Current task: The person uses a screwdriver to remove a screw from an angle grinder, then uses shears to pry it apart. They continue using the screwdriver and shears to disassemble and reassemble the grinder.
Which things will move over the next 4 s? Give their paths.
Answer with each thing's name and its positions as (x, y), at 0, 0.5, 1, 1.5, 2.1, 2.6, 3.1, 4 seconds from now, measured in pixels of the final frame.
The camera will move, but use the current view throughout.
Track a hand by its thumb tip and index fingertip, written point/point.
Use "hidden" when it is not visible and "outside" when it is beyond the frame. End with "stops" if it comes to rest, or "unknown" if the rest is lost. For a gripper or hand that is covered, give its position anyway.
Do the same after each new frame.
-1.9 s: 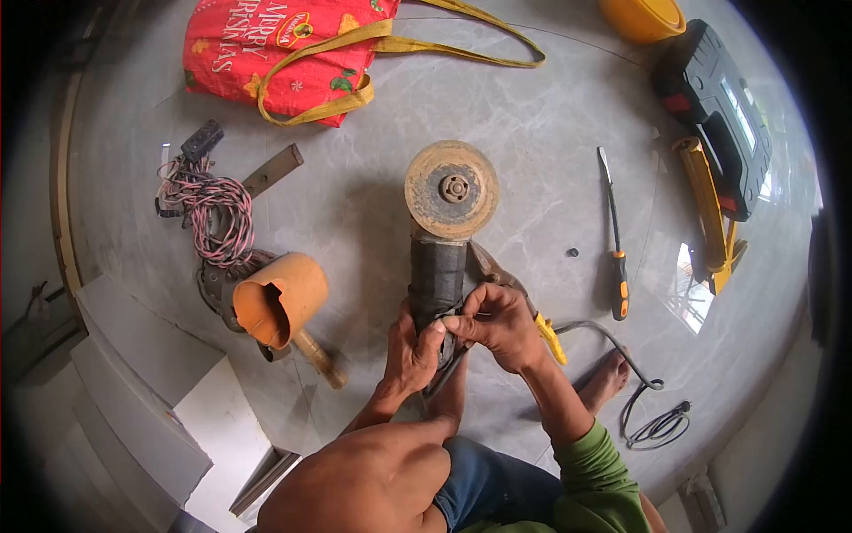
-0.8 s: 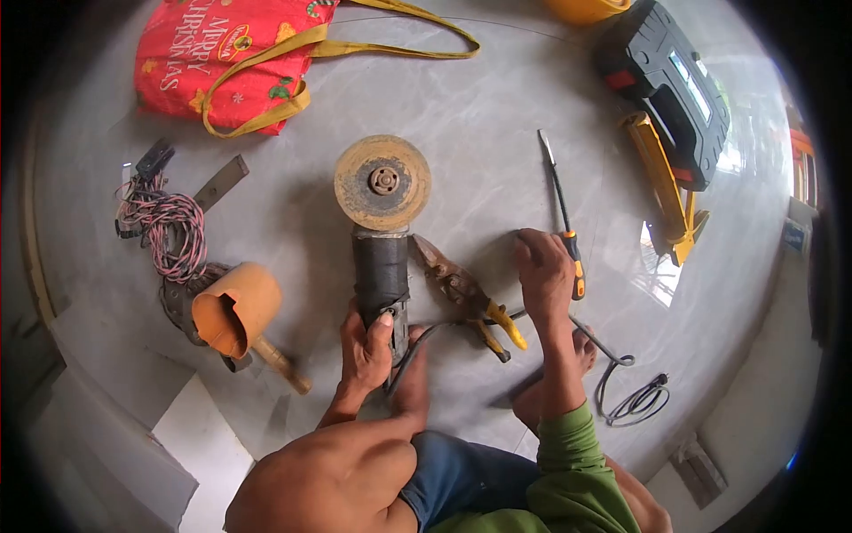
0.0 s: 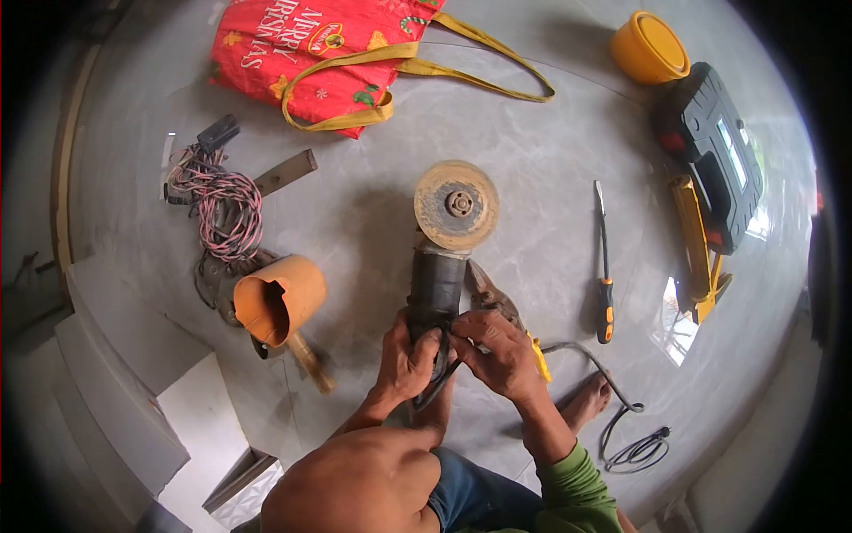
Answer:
right hand: (453, 341)/(457, 328) (453, 337)/(449, 326) (454, 337)/(444, 324) (451, 335)/(445, 324) (451, 341)/(444, 322) (449, 348)/(441, 327) stops

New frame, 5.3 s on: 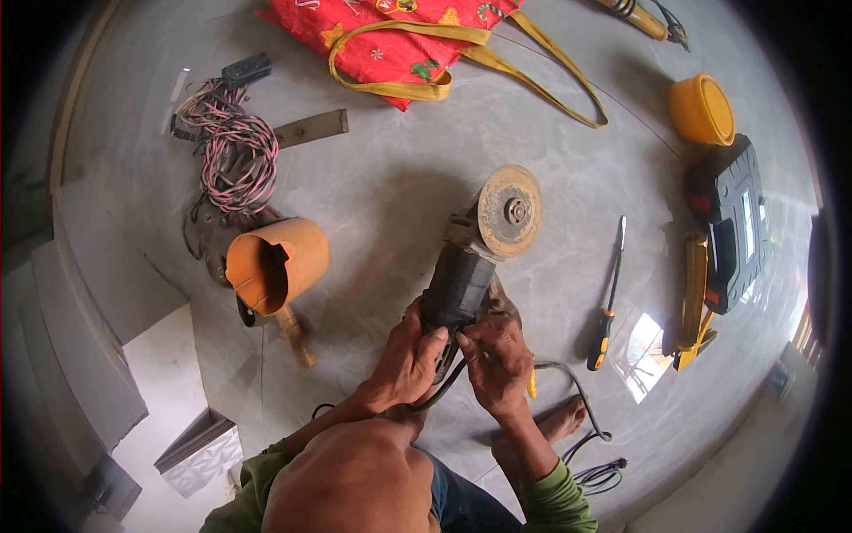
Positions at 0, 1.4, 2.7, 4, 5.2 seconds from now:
black and orange screwdriver: (612, 294) (618, 293) (544, 425) (514, 420) (526, 410)
right hand: (461, 335)/(469, 327) (606, 319)/(602, 315) (586, 485)/(600, 466) (553, 487)/(567, 473) (561, 479)/(578, 447)

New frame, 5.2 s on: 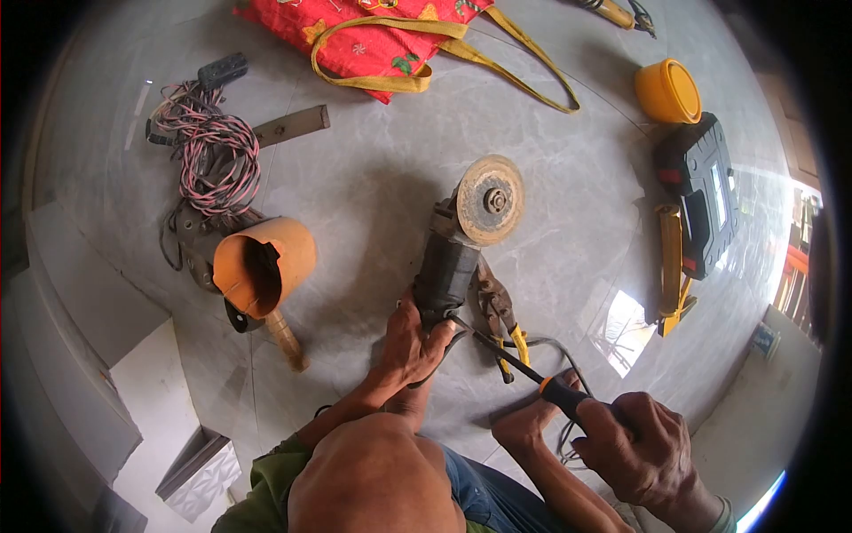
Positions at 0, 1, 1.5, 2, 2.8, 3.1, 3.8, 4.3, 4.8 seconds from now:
right hand: (579, 440)/(593, 405) (588, 442)/(565, 422) (577, 438)/(573, 415) (585, 450)/(580, 393) (583, 431)/(578, 417) (572, 439)/(565, 414) (587, 423)/(589, 400) (599, 440)/(582, 429) (590, 435)/(589, 391)

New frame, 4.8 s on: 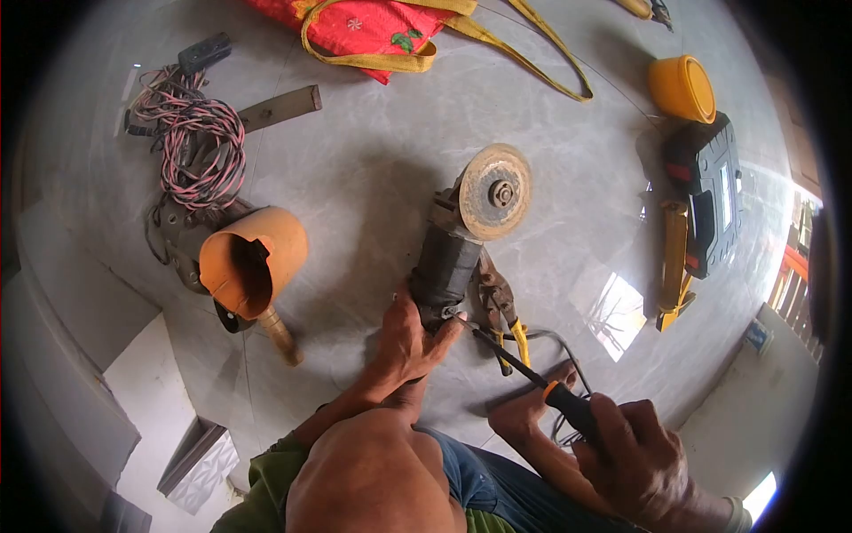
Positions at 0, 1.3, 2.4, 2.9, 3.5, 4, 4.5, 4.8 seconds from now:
right hand: (592, 445)/(595, 404) (591, 443)/(579, 431) (599, 437)/(588, 421) (588, 423)/(585, 416) (582, 435)/(580, 416) (555, 442)/(582, 428) (569, 443)/(575, 410) (569, 440)/(575, 410)

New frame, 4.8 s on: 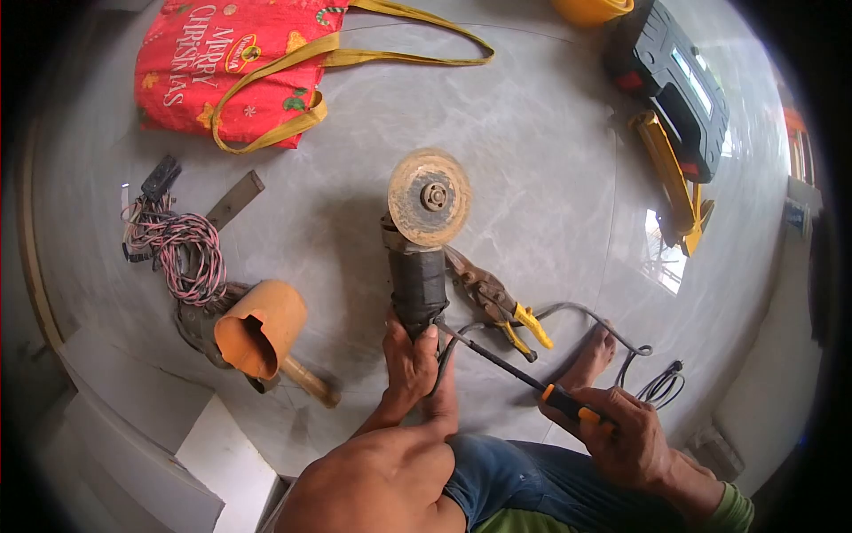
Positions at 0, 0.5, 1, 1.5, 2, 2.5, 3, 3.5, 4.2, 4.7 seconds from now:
black and orange screwdriver: (531, 381) (537, 375) (535, 373) (535, 370) (537, 371) (529, 368) (535, 369) (537, 359) (543, 365) (542, 374)
left hand: (431, 326)/(404, 296) (439, 331)/(407, 294) (443, 326)/(406, 298) (444, 324)/(405, 294) (445, 324)/(407, 298) (447, 323)/(404, 297) (450, 323)/(405, 296) (434, 320)/(402, 293) stops
right hand: (586, 421)/(581, 387) (592, 412)/(585, 381) (581, 433)/(582, 394) (593, 427)/(582, 389) (594, 426)/(588, 396) (581, 419)/(563, 385) (591, 411)/(588, 374) (601, 410)/(583, 372) (585, 408)/(585, 366) (583, 419)/(573, 399)

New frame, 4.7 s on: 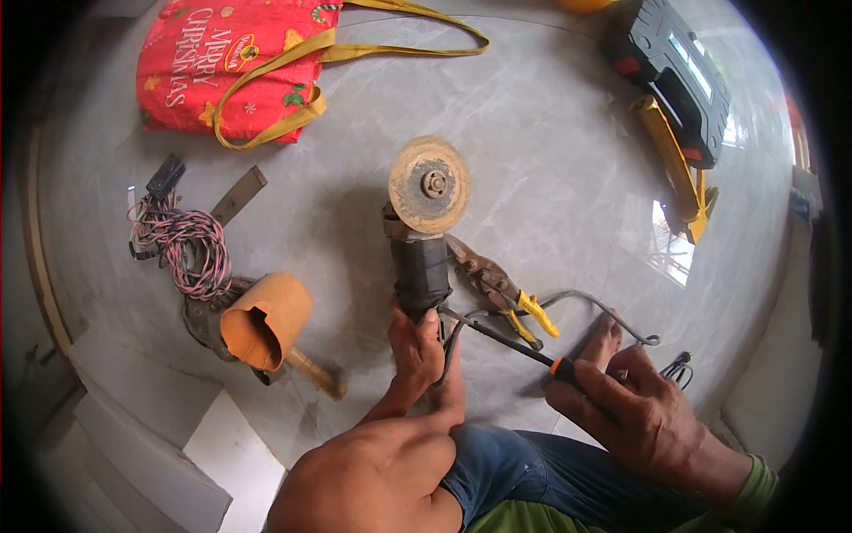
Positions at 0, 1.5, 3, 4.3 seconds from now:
black and orange screwdriver: (543, 360) (584, 329) (543, 204) (543, 204)
right hand: (587, 408)/(576, 387) (603, 372)/(601, 340) (458, 316)/(456, 303) (469, 318)/(457, 303)

